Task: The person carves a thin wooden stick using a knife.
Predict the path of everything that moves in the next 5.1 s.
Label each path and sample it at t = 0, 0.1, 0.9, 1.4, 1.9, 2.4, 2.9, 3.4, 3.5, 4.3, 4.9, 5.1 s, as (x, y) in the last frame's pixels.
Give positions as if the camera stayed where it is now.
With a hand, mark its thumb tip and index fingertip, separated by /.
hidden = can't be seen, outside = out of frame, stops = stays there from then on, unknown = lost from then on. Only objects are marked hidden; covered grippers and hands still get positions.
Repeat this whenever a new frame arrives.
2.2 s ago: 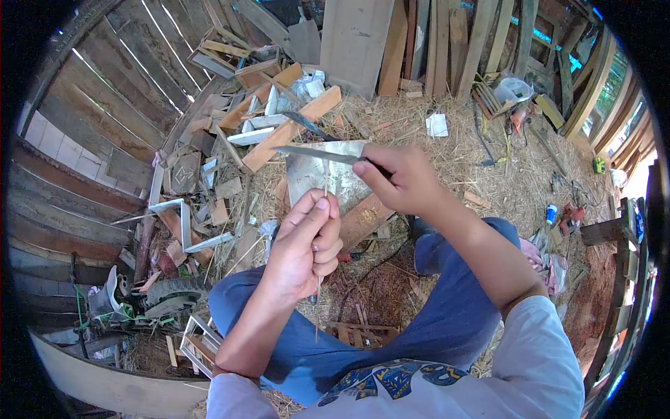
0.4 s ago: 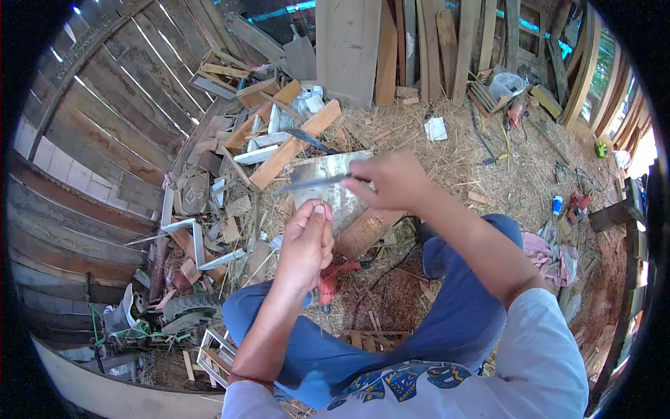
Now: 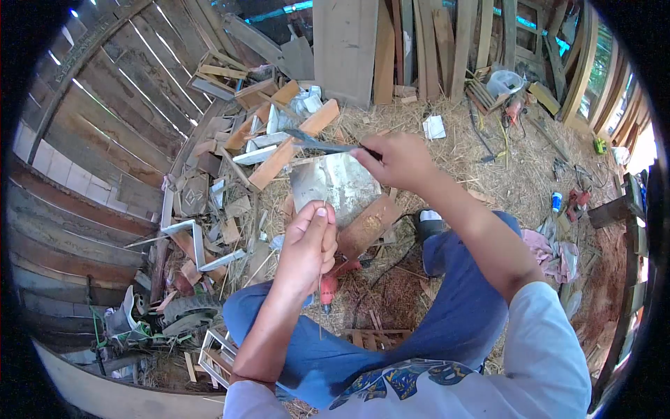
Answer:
black-handled knife: (337, 148) (322, 183) (329, 174) (332, 137) (326, 180) (324, 174) (325, 175) (342, 138) (325, 172) (329, 187) (333, 133) (331, 130)
thin wooden stick: (322, 239) (322, 241) (320, 244) (323, 244) (324, 236) (321, 246) (322, 240) (309, 263) (312, 262) (329, 243) (338, 240) (340, 234)
left hand: (323, 206)/(331, 217) (322, 207)/(330, 217) (318, 208)/(328, 219) (323, 208)/(332, 221) (327, 205)/(335, 215) (321, 211)/(335, 221) (321, 204)/(329, 214) (306, 215)/(314, 225) (310, 216)/(318, 225) (322, 201)/(332, 209) (337, 205)/(346, 217) (342, 205)/(349, 218)
right hand: (351, 164)/(371, 165) (343, 189)/(360, 186) (345, 181)/(361, 181) (351, 152)/(367, 157) (344, 184)/(362, 181) (346, 180)/(367, 179) (342, 179)/(361, 174) (355, 147)/(374, 151) (342, 175)/(362, 175) (348, 189)/(369, 182) (348, 165)/(358, 180) (345, 171)/(354, 178)

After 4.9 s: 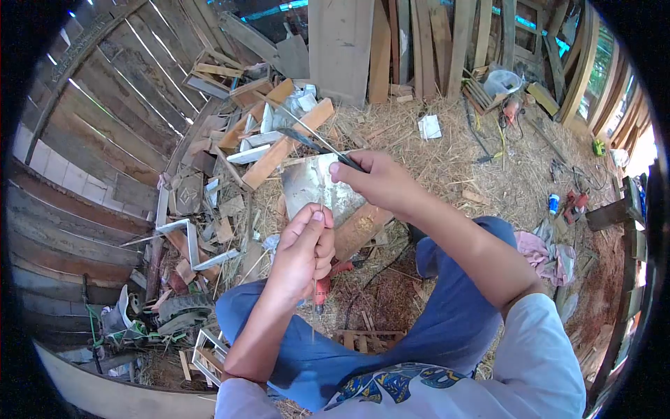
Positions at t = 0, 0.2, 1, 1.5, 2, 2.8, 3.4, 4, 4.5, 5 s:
black-handled knife: (317, 136) (316, 133) (349, 104) (346, 136) (329, 124) (335, 105) (291, 150) (291, 202) (296, 206) (300, 199)
thin wooden stick: (319, 246) (323, 240) (320, 195) (315, 160) (325, 163) (323, 153) (297, 148) (288, 145) (300, 144) (302, 151)
left hand: (319, 211)/(328, 223) (325, 210)/(332, 223) (316, 203)/(324, 211) (304, 202)/(317, 208) (317, 207)/(328, 214) (311, 218)/(320, 225) (290, 219)/(304, 228) (283, 215)/(295, 226) (291, 216)/(304, 223) (294, 215)/(304, 225)
right hand: (331, 170)/(344, 184) (329, 175)/(339, 182) (372, 128)/(369, 140) (349, 152)/(354, 151) (326, 161)/(330, 161) (325, 143)/(332, 146) (318, 161)/(332, 169) (315, 210)/(330, 201) (318, 213)/(337, 207) (323, 203)/(341, 197)

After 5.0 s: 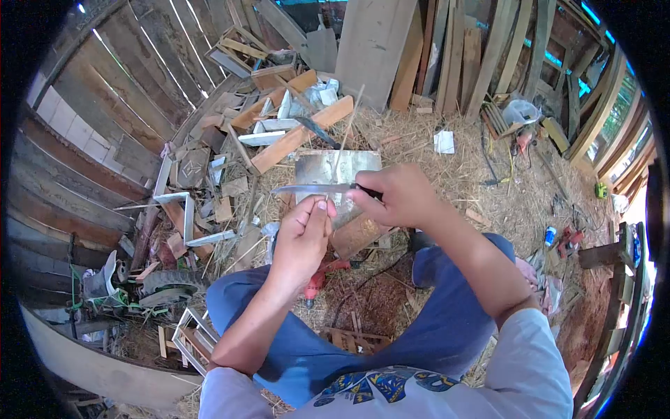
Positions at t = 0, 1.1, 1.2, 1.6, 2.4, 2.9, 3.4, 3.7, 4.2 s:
black-handled knife: (331, 189) (331, 191) (344, 157) (327, 201) (357, 138) (349, 158) (330, 191) (323, 192) (336, 180)
right hand: (354, 197)/(371, 194) (353, 199)/(372, 196) (361, 176)/(379, 179) (351, 208)/(370, 205) (378, 155)/(389, 163) (368, 170)/(382, 174) (350, 202)/(367, 199) (346, 203)/(365, 200) (353, 190)/(371, 190)

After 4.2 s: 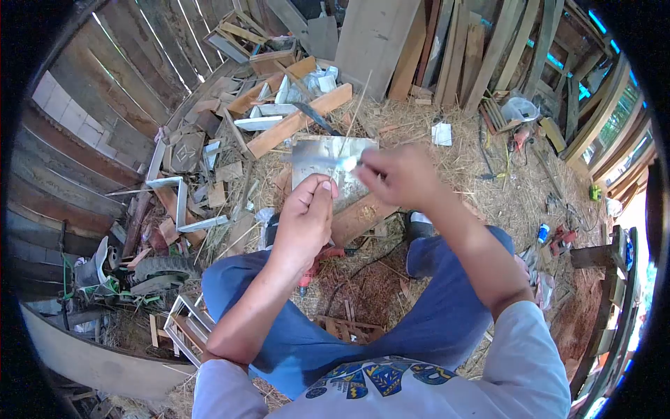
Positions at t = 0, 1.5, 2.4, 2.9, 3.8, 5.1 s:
black-handled knife: (340, 162) (337, 175) (350, 164) (341, 171) (342, 172) (389, 102)
thin wooden stick: (351, 126) (359, 128) (358, 131) (362, 133) (361, 134) (335, 135)
left hand: (328, 184)/(337, 195) (334, 184)/(341, 194) (331, 187)/(339, 196) (331, 191)/(341, 199) (330, 189)/(341, 198) (261, 145)/(294, 148)
right hand: (358, 173)/(376, 174) (367, 169)/(382, 171) (365, 178)/(375, 178) (360, 180)/(378, 180) (363, 183)/(380, 182) (393, 131)/(394, 132)

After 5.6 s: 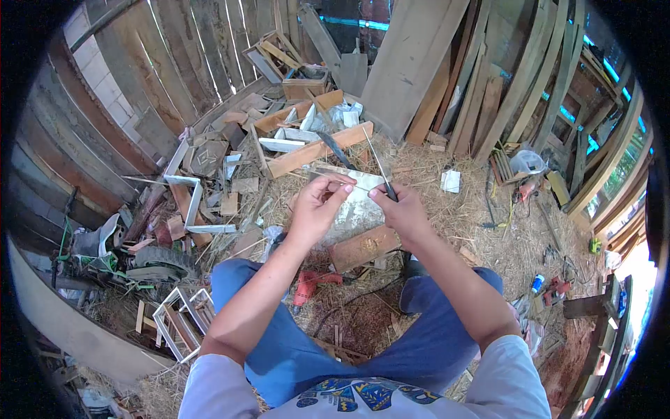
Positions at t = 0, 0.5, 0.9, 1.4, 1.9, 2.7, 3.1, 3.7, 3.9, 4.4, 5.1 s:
black-handled knife: (380, 168) (407, 154) (417, 145) (435, 133) (403, 156) (354, 191) (344, 194) (375, 152) (337, 193) (346, 198) hidden
thin wooden stick: (348, 182) (333, 164) (401, 170) (415, 163) (399, 148) (374, 150) (365, 153) (355, 165) (352, 159) (361, 161) (371, 175)
left hand: (349, 190)/(350, 182) (336, 175)/(342, 178) (381, 212)/(384, 215) (381, 207)/(387, 217) (374, 202)/(381, 210) (352, 194)/(360, 203) (343, 197)/(350, 208) (334, 203)/(339, 213) (330, 202)/(336, 212) (337, 203)/(341, 216) (346, 213)/(348, 225)
right hand: (371, 194)/(372, 199) (401, 175)/(395, 182) (405, 169)/(399, 173) (422, 158)/(414, 163) (422, 162)/(415, 164) (372, 200)/(382, 200) (363, 200)/(376, 199) (385, 169)/(392, 171) (359, 200)/(369, 199) (368, 202)/(376, 203) (423, 140)/(427, 149)

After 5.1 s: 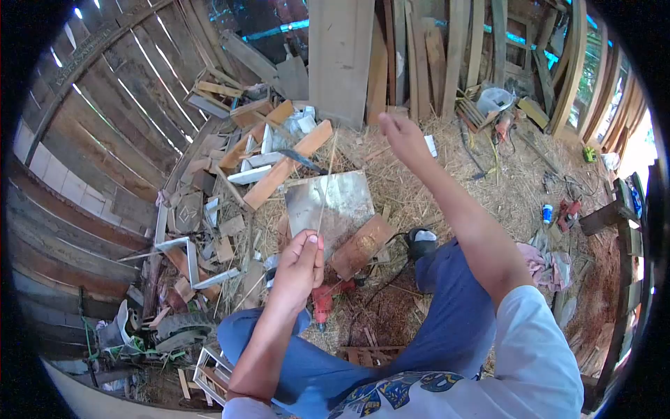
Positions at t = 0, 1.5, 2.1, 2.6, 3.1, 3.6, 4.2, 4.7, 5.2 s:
black-handled knife: hidden (316, 206) (313, 202) (331, 170) (345, 174) (329, 188) (344, 159) (337, 174) (318, 219)
thin wooden stick: (327, 186) (314, 200) (312, 205) (318, 215) (316, 230) (327, 236) (343, 234) (338, 234) (320, 228)
left hand: (316, 235)/(323, 245) (311, 222)/(321, 228) (308, 222)/(318, 227) (313, 231)/(322, 237) (314, 230)/(323, 233) (325, 232)/(332, 237) (341, 237)/(348, 245) (337, 235)/(344, 241) (318, 228)/(327, 234)
right hand: (371, 126)/(380, 133) (331, 213)/(350, 209) (332, 207)/(354, 204) (347, 182)/(359, 181) (348, 189)/(361, 195) (345, 201)/(353, 198) (346, 192)/(352, 198) (345, 194)/(353, 199) (337, 225)/(355, 220)

